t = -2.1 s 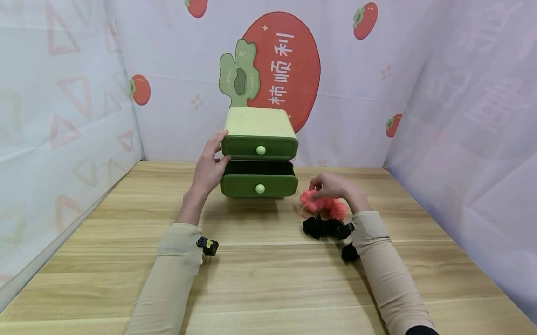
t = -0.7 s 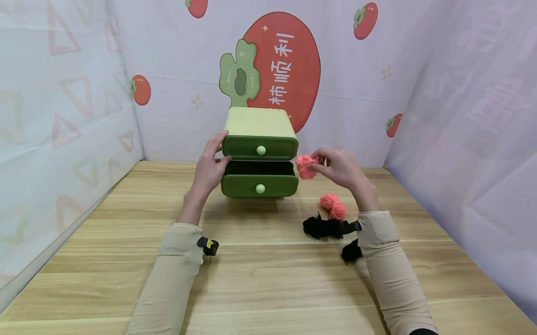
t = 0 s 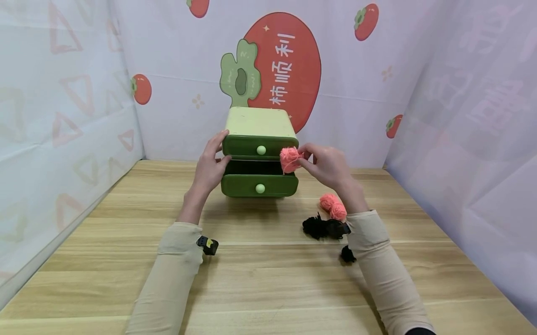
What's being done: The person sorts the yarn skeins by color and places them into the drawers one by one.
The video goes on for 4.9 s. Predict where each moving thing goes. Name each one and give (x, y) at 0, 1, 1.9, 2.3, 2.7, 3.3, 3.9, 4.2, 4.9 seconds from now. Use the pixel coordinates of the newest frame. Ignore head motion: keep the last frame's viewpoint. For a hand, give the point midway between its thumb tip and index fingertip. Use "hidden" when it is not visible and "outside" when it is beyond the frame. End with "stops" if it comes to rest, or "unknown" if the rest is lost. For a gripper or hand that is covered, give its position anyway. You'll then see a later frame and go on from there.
coral pink yarn skein: (290, 159) (255, 163) (241, 171) stops
right hand: (298, 158) (262, 162) (252, 170) (258, 169) (270, 168) (288, 166) (309, 174) (316, 180) (324, 188)

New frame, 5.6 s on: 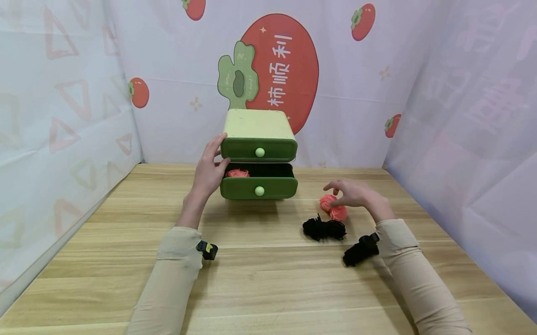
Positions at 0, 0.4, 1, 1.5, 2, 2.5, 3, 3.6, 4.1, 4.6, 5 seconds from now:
coral pink yarn skein: (333, 208) (337, 210) (337, 207) (334, 200) (327, 189) (316, 173) (293, 165) (274, 169) (265, 171) (261, 174) (261, 174)
right hand: (327, 199) (330, 206) (333, 202) (328, 196) (322, 185) (312, 170) (290, 162) (274, 166) (270, 168) (268, 171) (261, 186)

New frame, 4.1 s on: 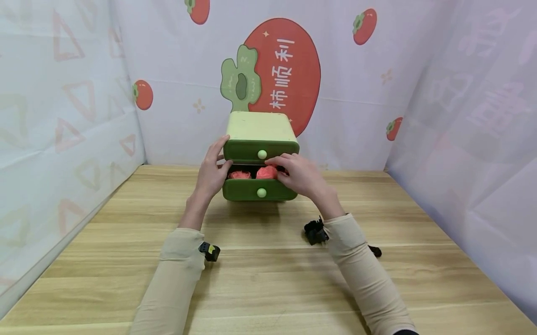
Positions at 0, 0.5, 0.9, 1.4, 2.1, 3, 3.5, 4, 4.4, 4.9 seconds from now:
green drawer with round knob: (261, 190) (261, 190) (261, 190) (261, 190) (261, 185) (261, 180) (260, 178) stops
right hand: (272, 169) (270, 172) (263, 187) (259, 197) (259, 191) (259, 184) (258, 181) (258, 178) (258, 177) (257, 187)

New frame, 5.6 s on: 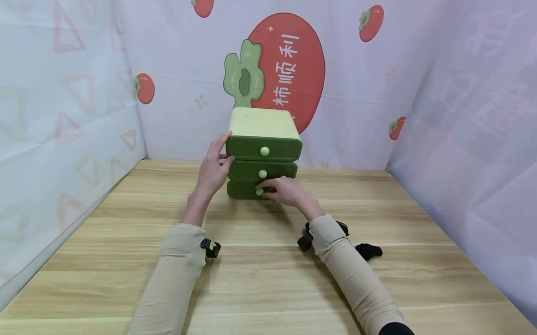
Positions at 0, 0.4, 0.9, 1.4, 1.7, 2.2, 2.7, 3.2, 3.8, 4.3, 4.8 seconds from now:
green drawer with round knob: (259, 190) (260, 190) (259, 190) (259, 190) (260, 190) (260, 193) (259, 194) (260, 198) (259, 208) (260, 211) (261, 213)
right hand: (260, 193) (259, 194) (258, 195) (258, 194) (258, 194) (258, 197) (258, 197) (258, 202) (258, 213) (258, 217) (267, 210)

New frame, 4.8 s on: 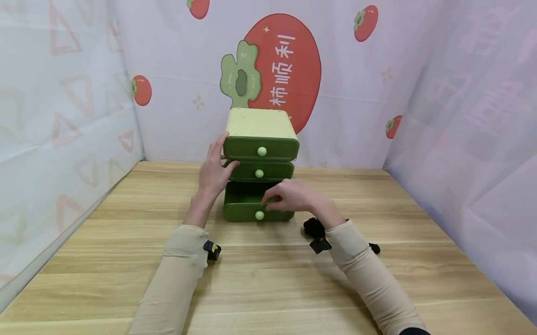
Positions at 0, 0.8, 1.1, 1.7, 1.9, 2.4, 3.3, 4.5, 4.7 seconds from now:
black yarn skein: (319, 228) (319, 228) (319, 228) (319, 228) (319, 228) (324, 232) (320, 225) (296, 203) (286, 198)
right hand: (265, 209) (289, 200) (297, 201) (309, 206) (311, 212) (318, 226) (314, 220) (289, 198) (277, 194)

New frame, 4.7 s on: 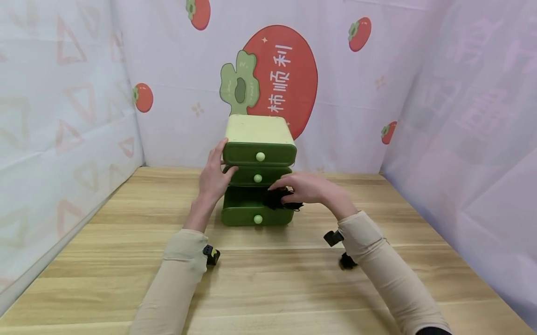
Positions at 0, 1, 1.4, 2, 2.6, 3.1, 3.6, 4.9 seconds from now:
black yarn skein: (283, 199) (242, 198) (240, 200) stops
right hand: (275, 197) (240, 196) (238, 198) (243, 199) (260, 199) (277, 201) (297, 212) (347, 246)

